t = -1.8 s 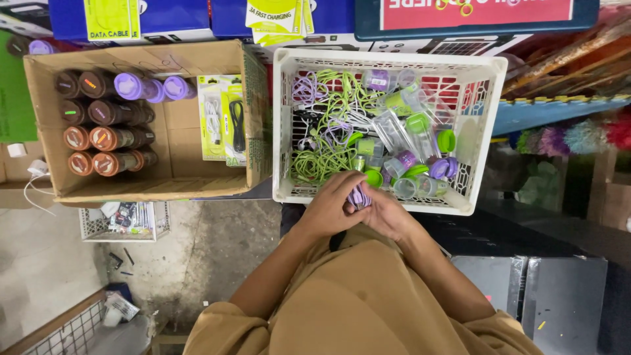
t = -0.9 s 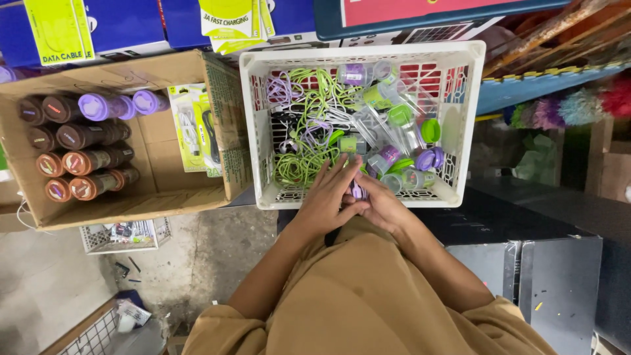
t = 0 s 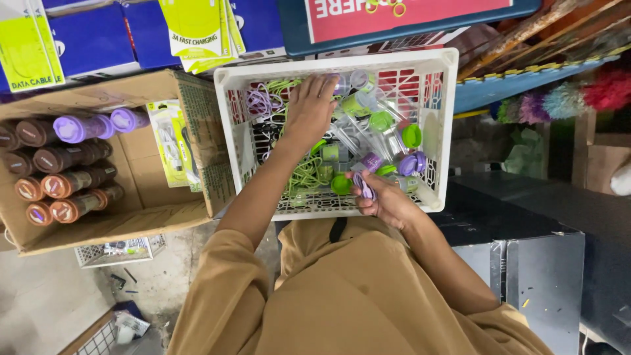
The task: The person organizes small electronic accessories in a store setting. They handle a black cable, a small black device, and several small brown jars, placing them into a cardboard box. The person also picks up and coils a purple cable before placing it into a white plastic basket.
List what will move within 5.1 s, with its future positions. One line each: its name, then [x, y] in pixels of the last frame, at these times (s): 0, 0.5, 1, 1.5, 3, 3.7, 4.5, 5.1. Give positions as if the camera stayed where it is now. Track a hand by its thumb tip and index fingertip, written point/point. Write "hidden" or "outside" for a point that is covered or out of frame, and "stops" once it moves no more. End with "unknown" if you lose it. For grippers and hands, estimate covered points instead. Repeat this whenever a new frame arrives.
coiled purple cable: [363, 185] [355, 182] [357, 172] [366, 170] [388, 187] [365, 185] [294, 200] [260, 200]
clear jar with purple label: [340, 86] [332, 92] [326, 130] [317, 141] hidden [314, 142] stops
pale pink rubber band: hidden hidden hidden hidden hidden [351, 179] [272, 208] [243, 220]
left hand: [335, 105]/[334, 77] [323, 107]/[322, 81] [324, 146]/[316, 118] [307, 161]/[308, 131] outside [345, 176]/[345, 178] [265, 208]/[268, 204] [243, 228]/[245, 225]
right hand: [366, 172]/[349, 178] [359, 178]/[349, 177] [365, 167]/[360, 164] [367, 175]/[354, 158] [372, 197]/[371, 188] [346, 188]/[341, 177] [270, 206]/[281, 200] [234, 209]/[253, 201]

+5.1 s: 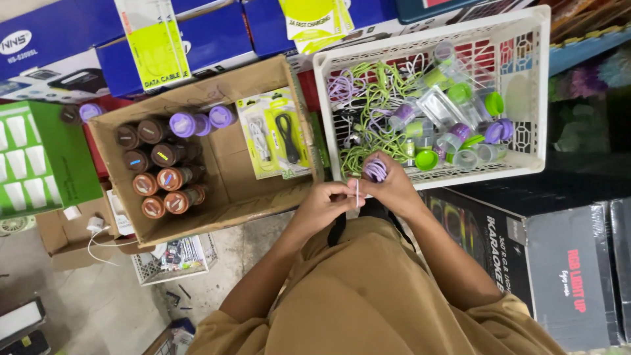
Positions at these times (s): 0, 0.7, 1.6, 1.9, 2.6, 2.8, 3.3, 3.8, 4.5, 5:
coiled purple cable: [375, 171] [352, 188] [336, 215] [338, 207] [331, 193] [331, 190] [333, 186] [334, 191] [368, 167] [420, 159]
pale pink rubber band: [357, 193] [327, 194] [333, 199] [336, 201] [324, 191] [325, 195] [329, 192] [332, 195] [369, 166] [422, 156]
left hand: [359, 201]/[357, 199] [329, 205]/[329, 183] [318, 227]/[323, 204] [320, 220]/[326, 199] [315, 203]/[318, 188] [316, 203]/[318, 183] [327, 206]/[320, 187] [330, 206]/[329, 183] [373, 177]/[372, 154] [417, 168]/[436, 146]
right hand: [351, 182]/[365, 173] [340, 192]/[338, 193] [328, 214]/[335, 220] [330, 214]/[339, 217] [330, 198]/[333, 193] [333, 200]/[337, 191] [339, 192]/[341, 191] [342, 192]/[340, 188] [383, 177]/[380, 163] [428, 166]/[430, 155]

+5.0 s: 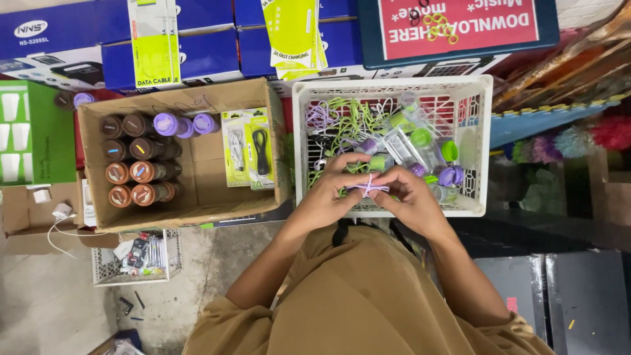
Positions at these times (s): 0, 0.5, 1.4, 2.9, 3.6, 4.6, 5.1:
coiled purple cable: [367, 187] [387, 178] [392, 188] [398, 177] [395, 180] [379, 190] [371, 189]
pale pink rubber band: [369, 185] [385, 180] [388, 184] [396, 177] [395, 180] [378, 190] [371, 189]
left hand: [362, 195]/[378, 177] [388, 196]/[392, 180] [370, 186]/[388, 176] [386, 193]/[395, 181] [385, 188]/[389, 167] [358, 189]/[361, 175] [353, 195]/[351, 181]
right hand: [375, 196]/[378, 186] [393, 185]/[395, 177] [401, 192]/[401, 183] [405, 181]/[406, 172] [413, 177]/[400, 163] [401, 182]/[389, 175] [392, 178]/[382, 171]

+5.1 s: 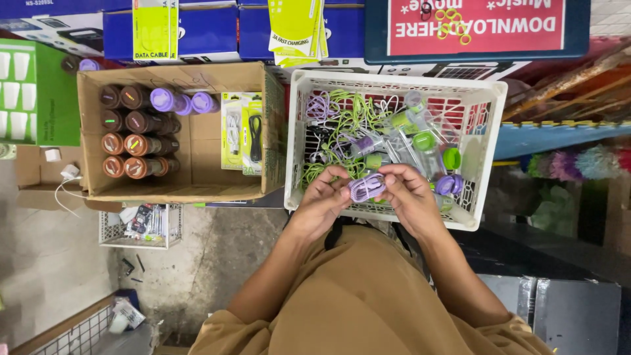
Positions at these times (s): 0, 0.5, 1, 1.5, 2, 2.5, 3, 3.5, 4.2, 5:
coiled purple cable: [367, 187] [343, 171] [370, 174] [411, 172] [414, 165] [374, 175] [341, 185] [295, 188] [314, 186] [378, 187]
clear jar with purple label: [365, 144] [365, 144] [365, 144] [369, 145] [378, 157] [366, 179] [341, 187] [301, 189] [318, 187] [377, 190]
pale pink rubber band: [367, 187] [340, 171] [368, 173] [408, 171] [411, 165] hidden hidden hidden hidden hidden
left hand: [347, 192]/[347, 177] [325, 176]/[328, 163] [347, 164]/[348, 149] [370, 161]/[363, 132] [375, 170]/[372, 142] [365, 193]/[362, 165] [338, 204]/[336, 173] [300, 205]/[296, 170] [315, 200]/[316, 169] [383, 202]/[385, 176]
right hand: [391, 179]/[381, 170] [359, 175]/[359, 158] [380, 179]/[387, 165] [421, 177]/[426, 164] [424, 172]/[429, 159] [380, 184]/[387, 169] [347, 183]/[339, 171] [301, 193]/[304, 171] [325, 193]/[327, 174] [399, 199]/[400, 189]

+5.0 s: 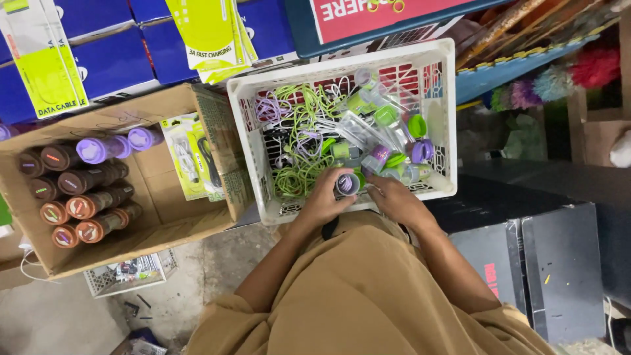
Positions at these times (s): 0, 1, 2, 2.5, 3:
coiled purple cable: [345, 183] [373, 174] [351, 174] [335, 171] [331, 176]
clear jar with purple label: [346, 185] [373, 175] [352, 174] [337, 171] [332, 177]
purple jar lid: [419, 152] hidden [374, 143] [366, 147] [355, 150]
green jar lid: [417, 126] [402, 124] [384, 141] [365, 156] [344, 157]
left hand: [354, 198]/[349, 170] [382, 191]/[377, 162] [365, 188]/[357, 161] [351, 183]/[340, 158] [347, 190]/[334, 162]
right hand: [370, 189]/[368, 178] [400, 131]/[400, 115] [376, 157]/[377, 129] [369, 157]/[369, 135] [365, 157]/[357, 144]

